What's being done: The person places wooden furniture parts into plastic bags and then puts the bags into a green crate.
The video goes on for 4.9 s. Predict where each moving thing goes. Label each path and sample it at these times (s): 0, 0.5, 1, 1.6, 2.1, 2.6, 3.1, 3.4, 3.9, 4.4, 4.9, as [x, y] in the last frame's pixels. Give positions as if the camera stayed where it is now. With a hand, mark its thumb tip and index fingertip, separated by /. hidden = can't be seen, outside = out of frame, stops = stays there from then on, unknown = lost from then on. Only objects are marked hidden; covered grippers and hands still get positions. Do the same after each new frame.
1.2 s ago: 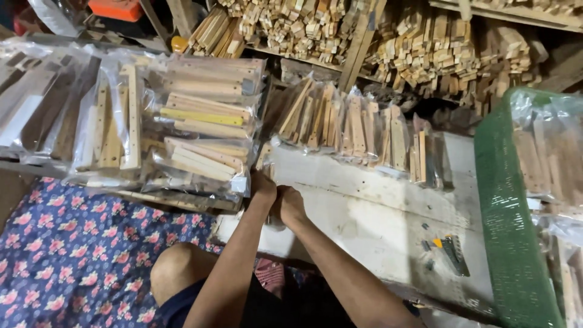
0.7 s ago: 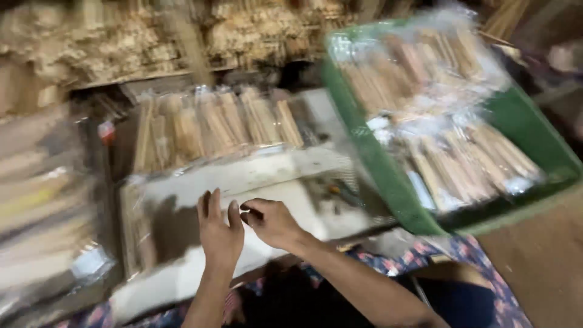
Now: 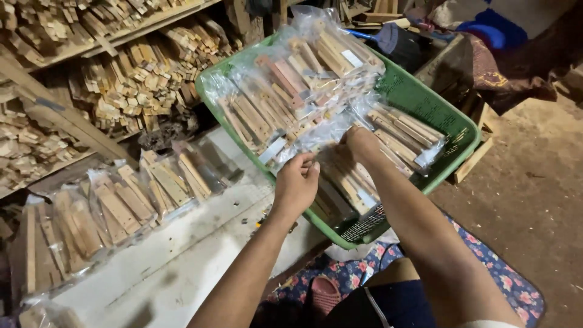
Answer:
clear plastic bag of wooden slats with a pale blue packet: [348, 178] [341, 158] [209, 230] [192, 273] [190, 277] [198, 267] [199, 270] [197, 273] [201, 269] [205, 264] [199, 265]
left hand: [318, 164]/[313, 157] [323, 132]/[301, 131] [183, 199]/[193, 209] [169, 267]/[175, 261] [155, 266]/[172, 264] [175, 270]/[165, 254] [164, 264]/[168, 268] [166, 265]/[164, 267] [163, 262]/[161, 264] [175, 257]/[177, 250] [182, 253]/[180, 246]
right hand: [350, 142]/[350, 144] [360, 142]/[358, 136] [229, 195]/[244, 209] [194, 267]/[203, 239] [208, 266]/[215, 255] [217, 242]/[226, 248] [218, 253]/[220, 244] [217, 250]/[215, 249] [234, 237]/[236, 227] [232, 239]/[222, 233] [239, 234]/[226, 214]

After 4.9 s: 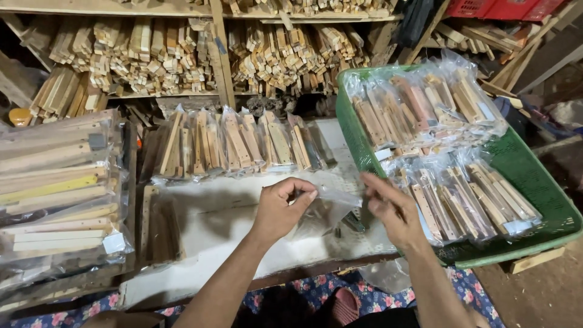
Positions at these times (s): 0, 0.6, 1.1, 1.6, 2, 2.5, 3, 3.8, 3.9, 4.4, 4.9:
clear plastic bag of wooden slats with a pale blue packet: [322, 210] [320, 220] [317, 212] [316, 212] [312, 220] [311, 206] [302, 199] [315, 205] [316, 205] [313, 201] [306, 186]
small metal stapler with yellow tip: [353, 221] hidden hidden hidden hidden hidden [352, 204] [327, 191] [327, 191] [324, 185] [349, 177]
left hand: [313, 194]/[315, 188] [324, 209]/[331, 207] [327, 194]/[334, 195] [315, 191]/[320, 190] [323, 200]/[323, 191] [315, 192]/[313, 185] [301, 177]/[303, 178] [315, 184]/[318, 182] [314, 184]/[317, 182] [316, 188]/[310, 168] [307, 201]/[299, 189]
right hand: [368, 200]/[360, 181] [346, 203]/[338, 205] [334, 197]/[331, 187] [335, 198]/[330, 204] [323, 207]/[324, 199] [314, 189]/[316, 185] [334, 208]/[345, 202] [317, 203]/[322, 176] [315, 206]/[321, 178] [316, 195]/[318, 179] [340, 181]/[348, 174]

